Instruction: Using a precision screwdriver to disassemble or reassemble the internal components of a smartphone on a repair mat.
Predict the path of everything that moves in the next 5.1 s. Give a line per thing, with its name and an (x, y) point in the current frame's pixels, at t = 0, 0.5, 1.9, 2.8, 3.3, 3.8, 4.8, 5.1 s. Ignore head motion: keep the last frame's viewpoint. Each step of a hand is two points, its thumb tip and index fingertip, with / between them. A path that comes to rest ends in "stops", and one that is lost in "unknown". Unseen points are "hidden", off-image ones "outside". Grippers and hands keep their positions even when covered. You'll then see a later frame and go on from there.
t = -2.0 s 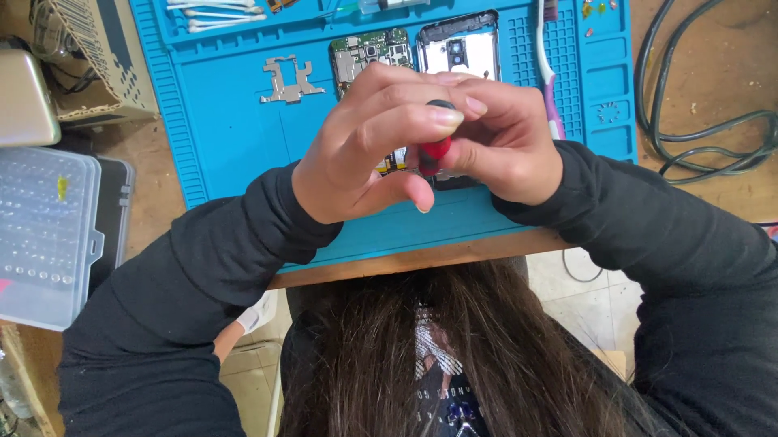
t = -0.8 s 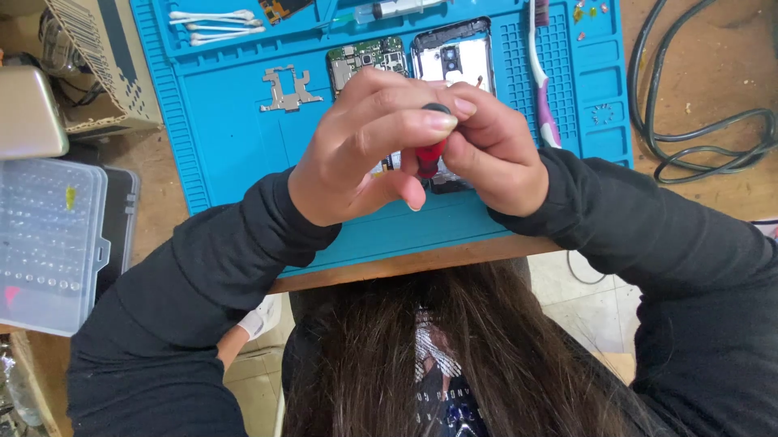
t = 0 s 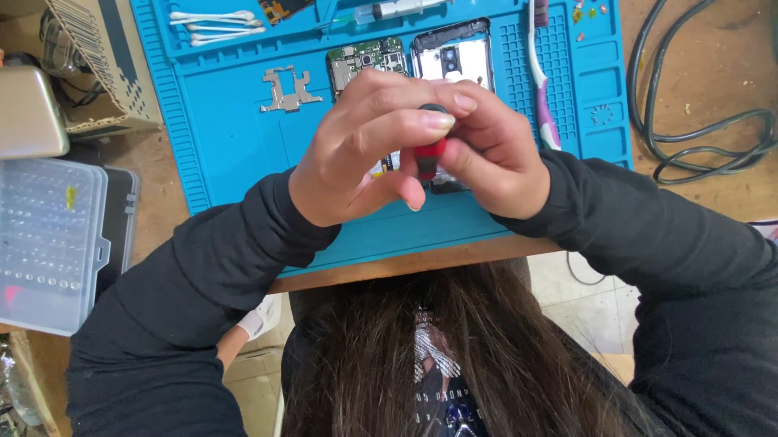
left hand: (422, 202)/(442, 127) (410, 209)/(443, 128) (415, 210)/(438, 130) (414, 201)/(436, 122) (396, 232)/(449, 132) (401, 229)/(449, 138) (411, 225)/(446, 140) (408, 228)/(443, 143)
right hand: (442, 149)/(421, 122) (438, 158)/(446, 40) (434, 163)/(450, 91) (434, 160)/(422, 98) (419, 180)/(431, 117) (441, 170)/(421, 106) (421, 184)/(436, 93) (434, 171)/(440, 80)

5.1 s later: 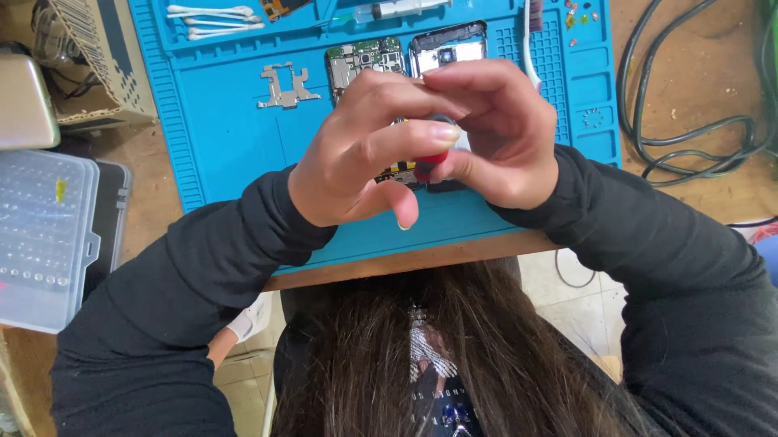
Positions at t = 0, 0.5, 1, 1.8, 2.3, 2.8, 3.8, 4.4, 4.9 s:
red and black precision screwdriver: (430, 159) (428, 155) (432, 163) (429, 160) (433, 161) (430, 173) (429, 166) (427, 173) (429, 178)
left hand: (411, 222)/(447, 138) (408, 221)/(443, 132) (408, 221)/(450, 140) (409, 224)/(445, 136) (409, 218)/(447, 139) (412, 229)/(445, 153) (412, 222)/(443, 145) (411, 229)/(445, 153) (415, 234)/(455, 158)
right hand: (435, 168)/(443, 78) (446, 150)/(446, 77) (447, 160)/(435, 75) (438, 155)/(427, 90) (432, 208)/(434, 79) (520, 151)/(519, 64) (520, 91)/(521, 135) (450, 144)/(445, 108) (431, 185)/(464, 114)

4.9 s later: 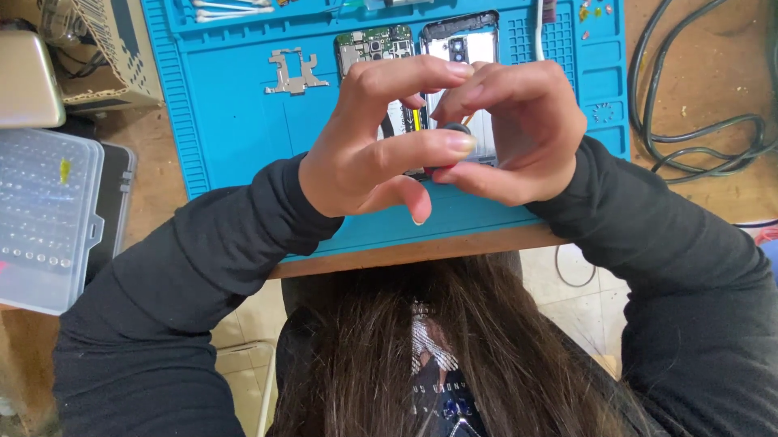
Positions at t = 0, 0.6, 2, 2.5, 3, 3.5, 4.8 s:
red and black precision screwdriver: (439, 165) (441, 156) (438, 153) (455, 159) (465, 181) (467, 163) (468, 166)
left hand: (423, 222)/(466, 145) (419, 216)/(462, 140) (428, 206)/(460, 129) (417, 256)/(479, 146) (419, 269)/(492, 170) (420, 246)/(486, 160) (415, 219)/(500, 158)
right hand: (440, 173)/(477, 100) (434, 221)/(462, 99) (432, 174)/(468, 63) (434, 185)/(460, 85) (459, 210)/(459, 119) (453, 230)/(440, 150) (472, 180)/(464, 140)

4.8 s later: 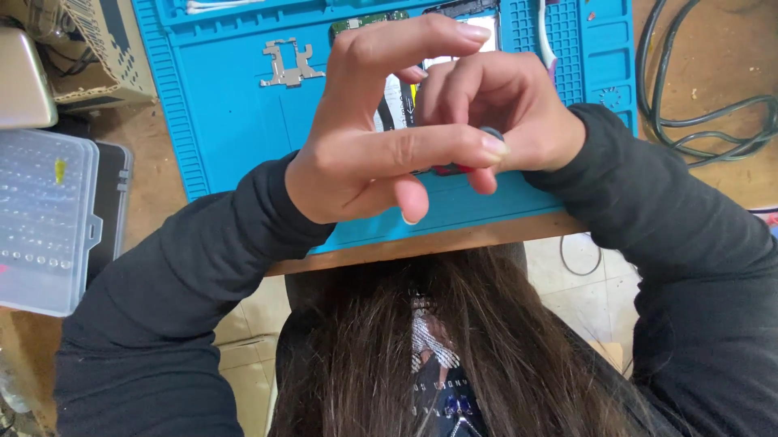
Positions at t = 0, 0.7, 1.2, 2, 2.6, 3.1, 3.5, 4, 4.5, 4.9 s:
red and black precision screwdriver: (468, 160) (468, 144) (468, 143) (472, 144) (481, 133) (479, 136) (481, 139) (482, 142) (487, 145) (520, 94)
left hand: (414, 218)/(502, 151) (423, 176)/(496, 122) (419, 179)/(493, 124) (431, 175)/(499, 120) (448, 183)/(496, 127) (451, 170)/(495, 134) (446, 179)/(497, 133) (478, 140)/(481, 135) (477, 163)/(507, 136) (429, 143)/(462, 29)
right hand: (473, 174)/(464, 133) (469, 121)/(448, 142) (467, 132)/(453, 154) (476, 142)/(463, 145) (484, 133)/(459, 156) (462, 127)/(449, 149) (482, 143)/(459, 165) (445, 166)/(457, 151) (493, 111)/(466, 173) (607, 56)/(498, 132)

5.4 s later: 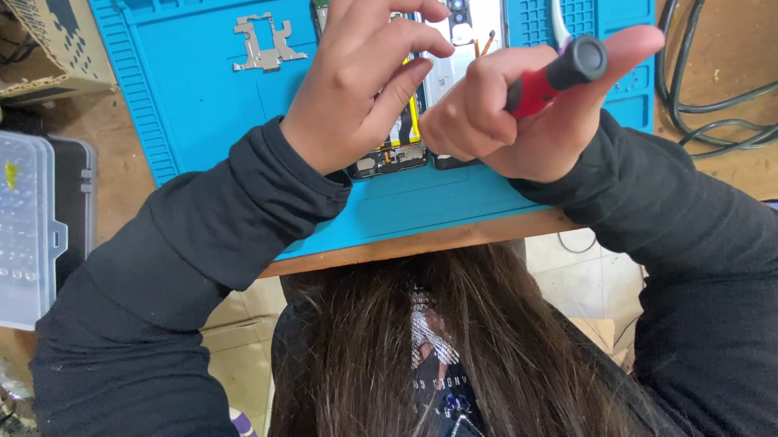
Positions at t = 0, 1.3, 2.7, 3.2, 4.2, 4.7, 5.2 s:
red and black precision screwdriver: (535, 91) (536, 186) (572, 157) (513, 164) (443, 111) (420, 111) (422, 97)
left hand: (429, 55)/(437, 52) (427, 77)/(436, 82) (418, 60)/(464, 58) (418, 55)/(444, 16) (303, 67)/(360, 4) (354, 146)/(411, 99) (348, 139)/(410, 94)
right hand: (653, 58)/(504, 133) (629, 185)/(518, 195) (603, 149)/(551, 187) (535, 155)/(511, 190) (403, 150)/(396, 112) (389, 158)/(383, 111) (397, 151)/(396, 105)

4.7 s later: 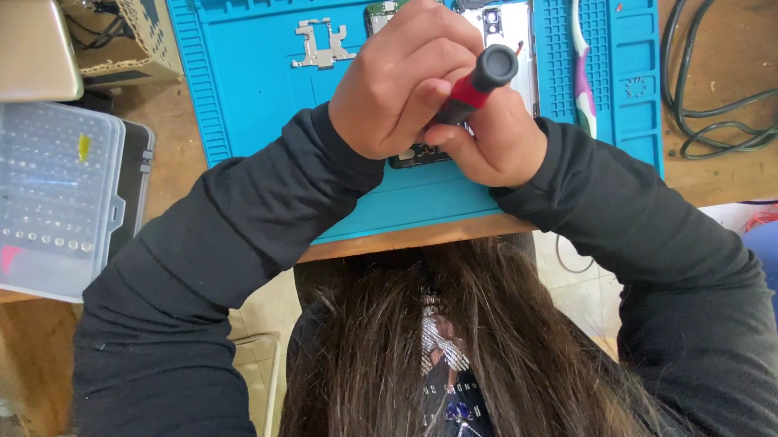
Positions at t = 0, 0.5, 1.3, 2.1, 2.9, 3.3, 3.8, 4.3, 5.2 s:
red and black precision screwdriver: (468, 95) (467, 86) (467, 84) (468, 82) (469, 82) (466, 80) (464, 78) (447, 77) (465, 75)
left hand: (440, 99)/(473, 74) (437, 92)/(471, 71) (433, 87)/(474, 67) (430, 79)/(469, 69) (432, 84)/(468, 68) (430, 82)/(470, 66) (429, 81)/(469, 62) (425, 90)/(433, 29) (454, 47)/(482, 24)
right hand: (440, 135)/(432, 97) (443, 133)/(440, 95) (443, 132)/(437, 109) (443, 128)/(445, 94) (442, 131)/(434, 111) (440, 128)/(430, 111) (439, 128)/(427, 108) (428, 129)/(416, 106) (453, 103)/(448, 97)

